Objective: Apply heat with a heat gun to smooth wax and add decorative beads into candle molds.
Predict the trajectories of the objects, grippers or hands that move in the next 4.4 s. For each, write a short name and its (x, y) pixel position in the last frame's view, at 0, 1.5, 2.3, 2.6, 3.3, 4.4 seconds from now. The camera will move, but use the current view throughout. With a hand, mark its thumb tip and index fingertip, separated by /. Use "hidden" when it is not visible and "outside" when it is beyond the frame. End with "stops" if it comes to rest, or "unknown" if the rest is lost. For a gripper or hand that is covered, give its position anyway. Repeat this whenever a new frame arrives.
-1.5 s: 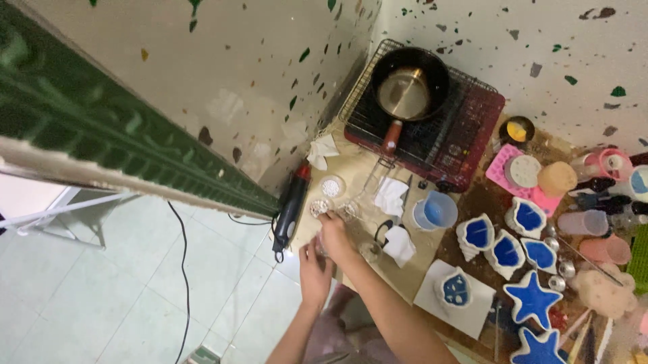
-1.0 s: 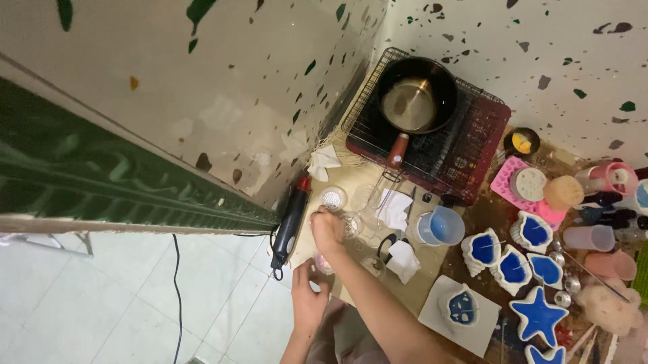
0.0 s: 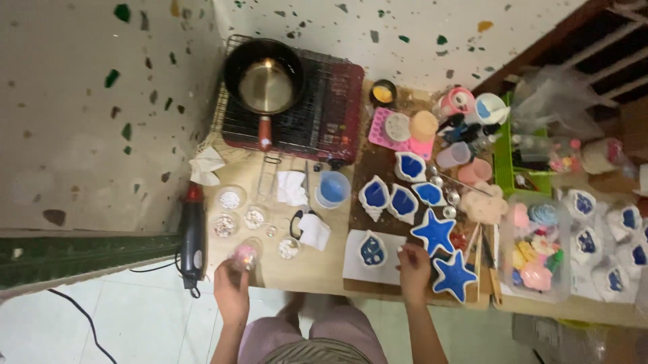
small clear cup of pink beads: (245, 255) (328, 280) (342, 277) (342, 278) (310, 281) (280, 284)
left hand: (245, 272)/(233, 261) (304, 276)/(304, 276) (335, 277)/(332, 278) (336, 279)/(334, 279) (286, 278)/(285, 279) (255, 284)/(254, 285)
right hand: (400, 251)/(401, 247) (385, 252)/(391, 249) (351, 284)/(352, 276) (352, 284)/(354, 277) (379, 256)/(380, 250) (397, 253)/(395, 249)

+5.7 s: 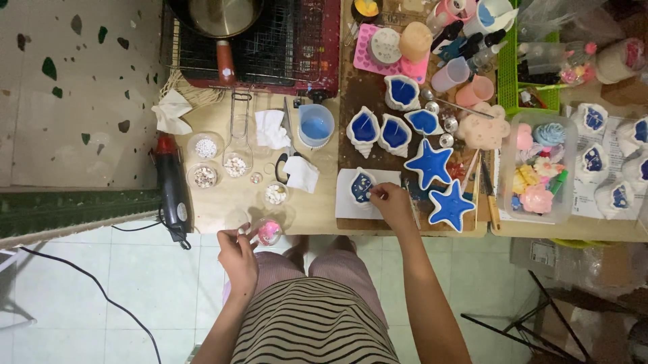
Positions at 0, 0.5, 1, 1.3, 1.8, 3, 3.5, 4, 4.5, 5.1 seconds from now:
small clear cup of pink beads: (269, 232) (271, 232) (274, 232) (278, 232) (281, 233) (249, 220) (244, 211) (239, 212) (230, 209) (239, 208)
left hand: (241, 232)/(240, 233) (245, 232)/(244, 232) (248, 232)/(247, 233) (251, 232)/(251, 231) (255, 230)/(254, 231) (223, 230)/(221, 229) (238, 221)/(218, 216) (247, 226)/(219, 208) (245, 213)/(209, 198) (245, 222)/(214, 207)
right hand: (372, 197)/(374, 190) (364, 197)/(365, 192) (369, 197)/(368, 191) (370, 203)/(371, 197) (380, 200)/(382, 187) (403, 199)/(404, 195) (387, 209)/(393, 200) (366, 193)/(369, 187) (460, 216)/(462, 216) (477, 214)/(480, 213)

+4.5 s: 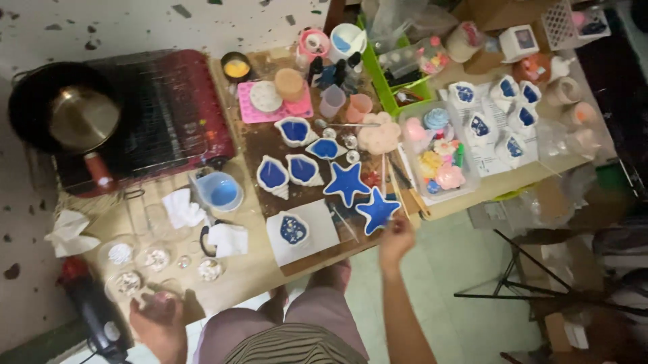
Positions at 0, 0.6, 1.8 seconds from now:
thin wooden stick: (394, 187) (403, 189) (369, 242)
left hand: (179, 300)/(138, 299) (188, 306)/(145, 307) (336, 237)/(334, 212)
right hand: (392, 219)/(394, 218) (411, 209)/(413, 207) (388, 264)/(381, 257)

